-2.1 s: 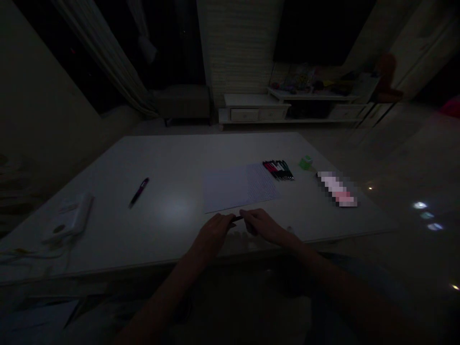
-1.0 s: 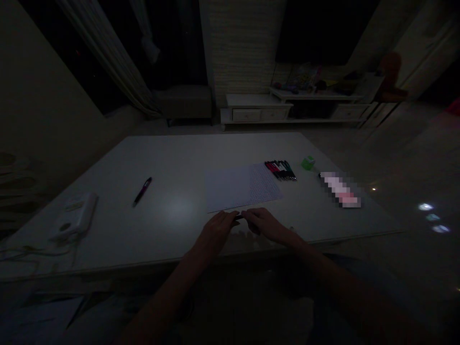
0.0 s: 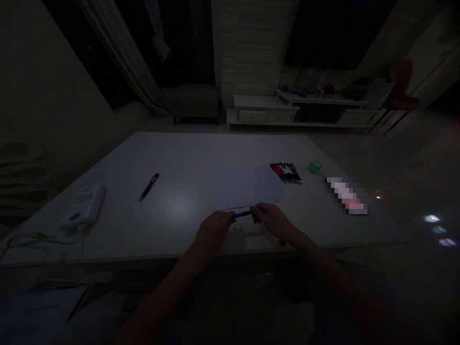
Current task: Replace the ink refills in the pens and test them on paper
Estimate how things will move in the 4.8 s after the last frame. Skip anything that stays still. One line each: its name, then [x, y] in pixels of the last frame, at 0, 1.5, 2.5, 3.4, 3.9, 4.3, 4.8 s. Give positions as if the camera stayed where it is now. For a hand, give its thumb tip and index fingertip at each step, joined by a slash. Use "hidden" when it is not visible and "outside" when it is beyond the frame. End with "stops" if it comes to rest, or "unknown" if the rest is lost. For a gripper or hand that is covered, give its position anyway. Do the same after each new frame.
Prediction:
blue pen: [242, 214] [250, 186] [241, 198] [251, 187] [287, 181] [302, 171] [298, 173]
left hand: [234, 221]/[236, 214] [224, 227]/[228, 217] [225, 228]/[228, 218] [224, 228]/[228, 218] [222, 222]/[227, 214] [221, 222]/[226, 213] [163, 189]/[156, 187]
right hand: [251, 210]/[253, 217] [273, 167]/[268, 182] [241, 200]/[240, 205] [260, 191]/[262, 176] [284, 188]/[284, 173] [303, 178]/[305, 171] [305, 179]/[304, 175]

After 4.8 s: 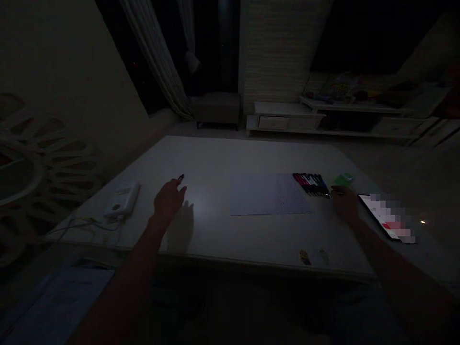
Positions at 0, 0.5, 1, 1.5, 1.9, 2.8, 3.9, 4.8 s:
purple pen: [175, 186] [209, 178] [271, 207] [268, 217] [265, 219] [261, 222] [243, 221] [235, 227]
left hand: [188, 189]/[183, 187] [216, 186]/[217, 193] [267, 217]/[265, 204] [261, 223]/[260, 220] [258, 224]/[256, 225] [256, 226]/[255, 226] [252, 225]/[251, 225] [241, 230]/[241, 231]
right hand: [333, 191]/[331, 187] [298, 194]/[294, 192] [276, 216]/[273, 218] [278, 210]/[283, 230] [276, 216]/[274, 227] [273, 220]/[271, 225] [276, 223]/[276, 220] [267, 226]/[267, 225]

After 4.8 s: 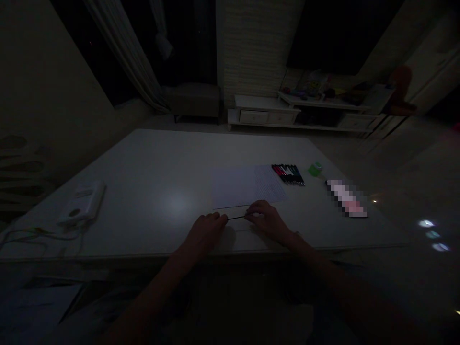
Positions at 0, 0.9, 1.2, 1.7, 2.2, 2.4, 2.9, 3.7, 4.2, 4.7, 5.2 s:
purple pen: [217, 221] [220, 226] [225, 225] [230, 224] [227, 227] [227, 227] [225, 218] [232, 223] [232, 224] [223, 220] [226, 220]
thin ink refill: [236, 218] [253, 223] [254, 218] [256, 219] [256, 219] [256, 219] [254, 215] [248, 222] [249, 221] [239, 216] [242, 216]
left hand: [223, 224]/[224, 225] [228, 230]/[229, 232] [234, 231]/[235, 230] [238, 225]/[240, 218] [191, 212]/[190, 212] [223, 221]/[223, 218] [233, 216]/[236, 215] [240, 224]/[243, 222] [239, 224]/[241, 223] [232, 220]/[233, 219] [234, 221]/[236, 220]
right hand: [248, 217]/[248, 216] [263, 221]/[262, 223] [263, 219]/[263, 219] [280, 209]/[279, 209] [304, 209]/[304, 208] [277, 215]/[278, 212] [261, 216]/[261, 215] [254, 222]/[252, 222] [254, 226]/[251, 214] [258, 215]/[254, 214] [251, 217]/[249, 216]

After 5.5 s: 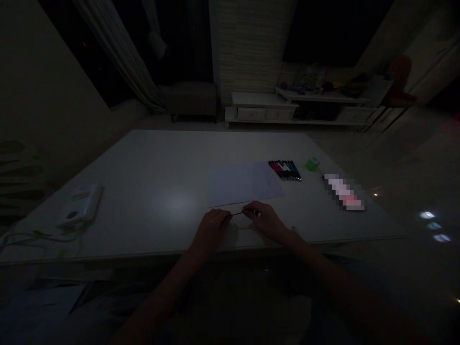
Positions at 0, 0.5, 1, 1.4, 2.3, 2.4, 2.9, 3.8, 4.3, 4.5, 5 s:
purple pen: [222, 218] [226, 222] [217, 217] [220, 215] [237, 212] [239, 212] stops
left hand: [230, 218]/[232, 217] [233, 223]/[235, 222] [224, 217]/[226, 216] [228, 215]/[230, 214] [240, 217]/[242, 211] stops
right hand: [246, 213]/[243, 213] [241, 220]/[237, 218] [256, 208]/[254, 206] [254, 210]/[252, 209] [251, 213]/[250, 211] [251, 212]/[250, 211] [249, 210]/[250, 217] [251, 206]/[256, 221] stops

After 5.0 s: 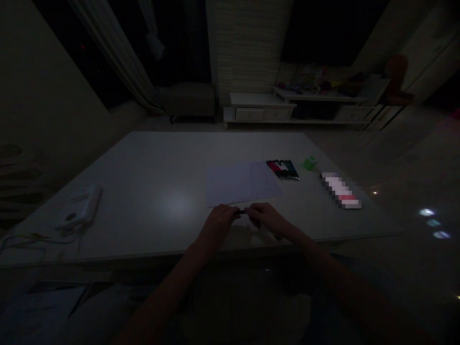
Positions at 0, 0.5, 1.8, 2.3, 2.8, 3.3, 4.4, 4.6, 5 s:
purple pen: [240, 212] [243, 209] [272, 184] [262, 184] [264, 190] [266, 190] [292, 172] [296, 169] [296, 169]
left hand: [240, 217]/[241, 213] [236, 215]/[238, 207] [224, 220]/[228, 210] [224, 221]/[227, 211] [223, 221]/[227, 211] [224, 221]/[227, 211] [217, 210]/[220, 201] [216, 213]/[221, 204] [211, 192]/[213, 192]
right hand: [246, 208]/[253, 222] [248, 215]/[248, 210] [286, 166]/[280, 183] [249, 184]/[248, 189] [253, 193]/[251, 196] [253, 190]/[251, 190] unknown

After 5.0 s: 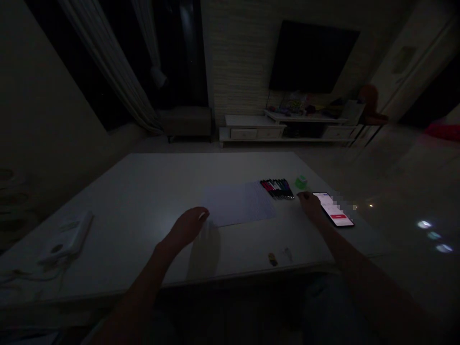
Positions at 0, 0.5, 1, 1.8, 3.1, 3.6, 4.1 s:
bunch of colored pens: [277, 189] [277, 189] [277, 189] [277, 189] [278, 183] [242, 189] [166, 211]
left hand: [207, 216]/[208, 215] [180, 202]/[179, 211] [185, 211]/[185, 221] [203, 235]/[207, 234] [181, 195]/[184, 203] [203, 198]/[208, 201] [175, 203]/[173, 206]
right hand: [301, 195]/[298, 196] [295, 217]/[293, 225] [275, 237]/[273, 235] [274, 236]/[271, 236] [271, 186]/[277, 182] [235, 189]/[239, 186] [215, 202]/[215, 191]

